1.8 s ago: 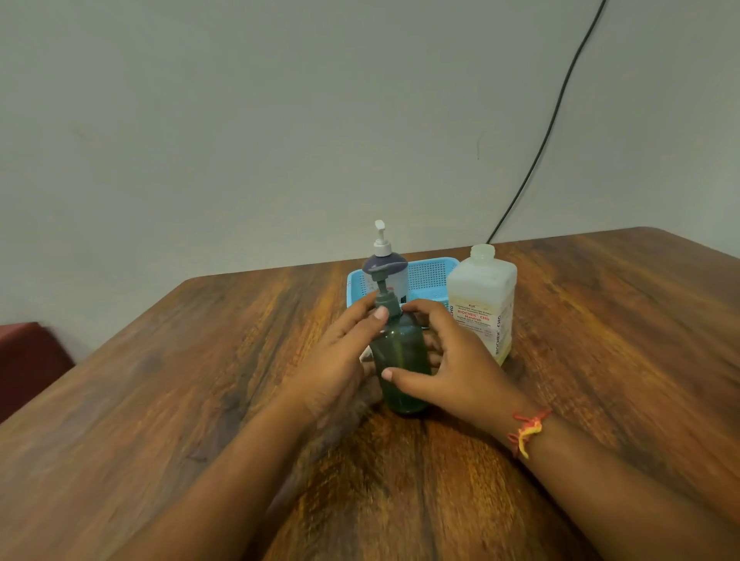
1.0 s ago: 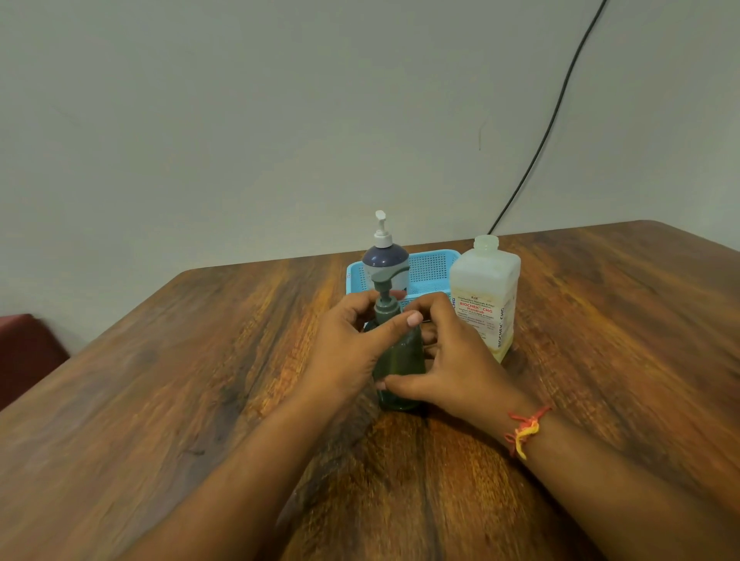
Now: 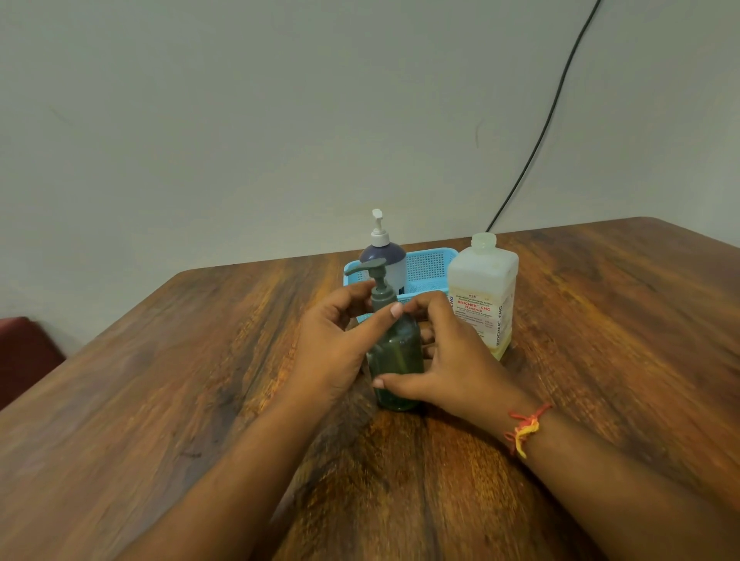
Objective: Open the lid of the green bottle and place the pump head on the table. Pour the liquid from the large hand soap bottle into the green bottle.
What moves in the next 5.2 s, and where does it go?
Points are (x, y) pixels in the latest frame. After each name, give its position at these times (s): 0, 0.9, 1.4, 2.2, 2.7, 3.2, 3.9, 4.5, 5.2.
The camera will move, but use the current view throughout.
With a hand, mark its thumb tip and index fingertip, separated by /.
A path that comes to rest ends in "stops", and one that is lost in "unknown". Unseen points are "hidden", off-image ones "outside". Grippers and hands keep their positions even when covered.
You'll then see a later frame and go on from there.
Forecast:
green translucent bottle: (397, 357) (398, 354) (411, 346) (407, 347) (406, 346) (403, 344) (405, 347) (406, 350) (409, 351)
dark green pump head with yellow tube: (383, 296) (285, 274) (368, 367) (350, 370) (355, 372) stops
large white hand soap bottle: (482, 297) (482, 297) (482, 297) (482, 297) (478, 301) (458, 277) (483, 264) (491, 256) (495, 253)
left hand: (394, 309)/(383, 284) (283, 264)/(278, 268) (377, 358)/(363, 354) (380, 358)/(361, 320) (416, 368)/(388, 309) (409, 361)/(380, 303) (407, 362)/(383, 305) (410, 364)/(388, 308) (412, 367)/(393, 310)
right hand: (373, 383)/(400, 307) (377, 379)/(399, 301) (386, 369)/(410, 290) (441, 277)/(481, 254) (457, 311)/(500, 260) (458, 306)/(473, 240) (494, 295)/(470, 231) (497, 286)/(471, 227) (504, 285)/(471, 226)

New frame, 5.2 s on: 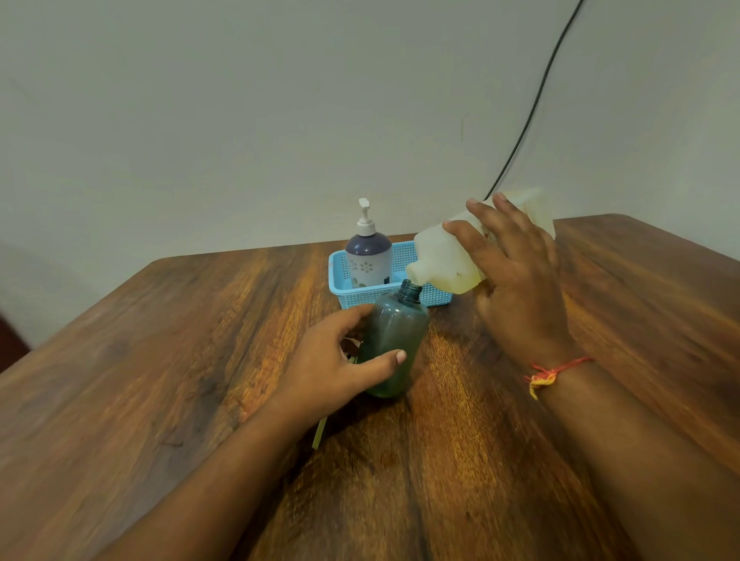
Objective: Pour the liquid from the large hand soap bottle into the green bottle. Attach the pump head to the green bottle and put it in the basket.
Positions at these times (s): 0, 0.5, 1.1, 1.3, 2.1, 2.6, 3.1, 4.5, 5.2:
large white hand soap bottle: (480, 243) (481, 237) (482, 234) (483, 233) (481, 226) (485, 220) (484, 215) (455, 292) (460, 278)
left hand: (397, 353)/(379, 298) (395, 352)/(380, 298) (399, 357)/(383, 300) (401, 356)/(381, 300) (398, 355)/(382, 303) (400, 358)/(385, 303) (399, 359)/(385, 304) (404, 362)/(381, 313) (367, 351)/(366, 336)
right hand: (487, 275)/(457, 217) (487, 269)/(455, 216) (480, 266)/(453, 213) (481, 264)/(454, 213) (479, 253)/(449, 214) (473, 244)/(446, 216) (465, 239)/(441, 220) (434, 298)/(481, 255) (376, 331)/(404, 291)

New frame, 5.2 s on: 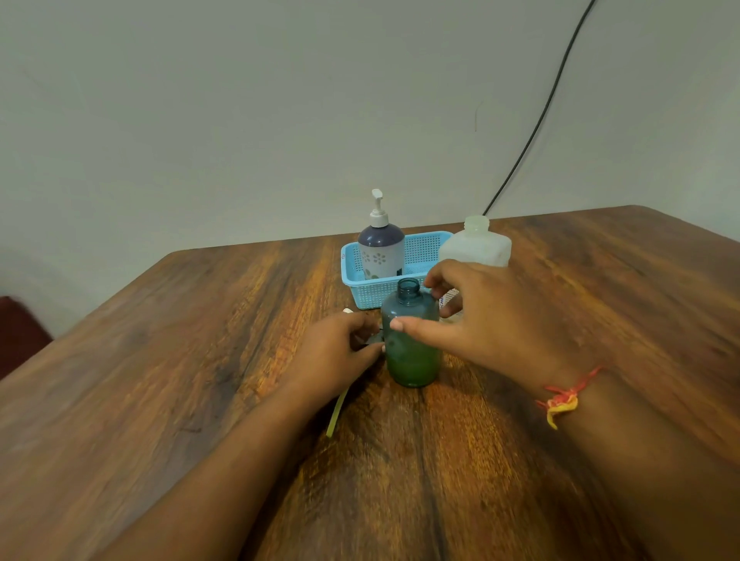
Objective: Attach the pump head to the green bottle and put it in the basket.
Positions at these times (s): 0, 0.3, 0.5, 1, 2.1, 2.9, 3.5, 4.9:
green translucent bottle: (412, 338) (413, 335) (414, 332) (424, 331) (423, 330) (409, 331) (414, 331) (400, 267)
dark green pump head with yellow tube: (362, 352) (359, 314) (328, 255) (348, 196) (402, 277) (385, 274) (392, 269) (366, 207)
left hand: (382, 342)/(380, 327) (367, 311)/(364, 295) (322, 245)/(316, 238) (337, 176)/(321, 170) (388, 287)/(391, 263) (409, 274)/(404, 252) (390, 273)/(369, 241) (375, 207)/(368, 197)
right hand: (393, 321)/(421, 281) (388, 345)/(412, 286) (387, 342)/(406, 282) (387, 343)/(402, 282) (385, 338)/(419, 275) (377, 337)/(409, 268) (380, 332)/(419, 270) (447, 253)/(480, 237)

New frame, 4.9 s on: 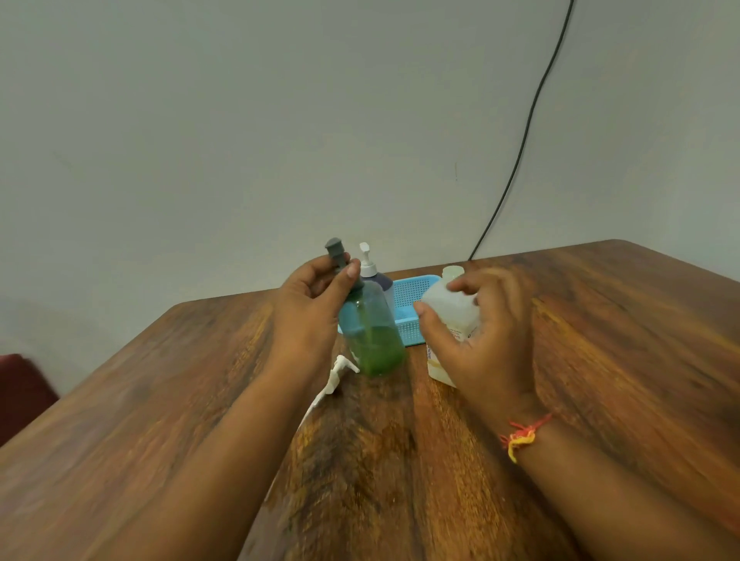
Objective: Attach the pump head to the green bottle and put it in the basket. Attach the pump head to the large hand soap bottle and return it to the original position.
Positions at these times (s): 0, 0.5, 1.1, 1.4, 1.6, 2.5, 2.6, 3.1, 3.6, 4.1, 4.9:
green translucent bottle: (371, 330) (418, 275) (437, 274) (429, 283) stops
dark green pump head with yellow tube: (346, 272) (408, 233) (423, 254) (426, 260) stops
large white hand soap bottle: (450, 324) (456, 326) (455, 321) (456, 321) (456, 324) (425, 351) (420, 354) (419, 359) (419, 358) (423, 355) (411, 369)
white pump head with long tube: (331, 383) hidden hidden hidden hidden (310, 372) (311, 349) (318, 218) (350, 226) (396, 271) (381, 286)
left hand: (356, 268)/(350, 258) (417, 233)/(409, 227) (437, 259)/(422, 252) (415, 279)/(405, 258) (379, 323)/(375, 314) (321, 365)/(311, 357) (318, 326)/(311, 326) (300, 196)/(308, 203) (336, 216)/(340, 221) (397, 286)/(382, 273) (381, 297)/(370, 291)
right hand: (423, 307)/(452, 290) (433, 324)/(483, 278) (429, 328)/(479, 276) (431, 328)/(480, 277) (433, 328)/(482, 276) (405, 343)/(438, 292) (403, 345)/(432, 293) (397, 351)/(424, 291) (395, 350)/(422, 289) (398, 342)/(428, 289) (391, 353)/(415, 298)

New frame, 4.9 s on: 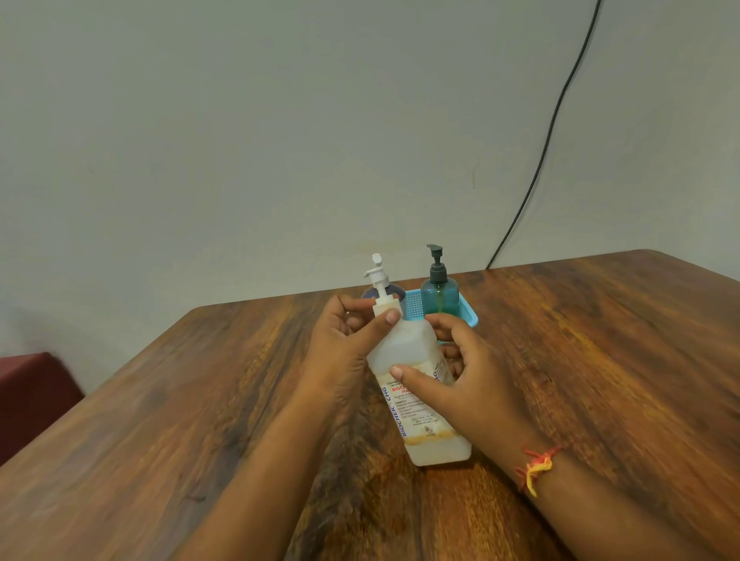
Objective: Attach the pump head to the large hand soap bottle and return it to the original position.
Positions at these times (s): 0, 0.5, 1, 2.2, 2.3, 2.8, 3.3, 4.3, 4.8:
large white hand soap bottle: (417, 391) (414, 395) (408, 396) (411, 398) (411, 399) (411, 395) (413, 404) (417, 397) (434, 401)
white pump head with long tube: (386, 305) (384, 310) (383, 310) (379, 317) (379, 318) (383, 314) (384, 311) (372, 315) (388, 317)
left hand: (388, 313)/(378, 306) (383, 318)/(374, 314) (375, 300)/(395, 294) (367, 305)/(392, 296) (372, 297)/(390, 292) (379, 307)/(390, 296) (370, 310)/(394, 303) (387, 321)/(382, 308) (389, 315)/(399, 312)
right hand: (398, 373)/(425, 314) (394, 376)/(420, 320) (391, 379)/(414, 324) (387, 380)/(416, 323) (386, 381)/(413, 322) (388, 377)/(419, 321) (407, 362)/(405, 334) (398, 375)/(413, 321) (422, 357)/(419, 331)

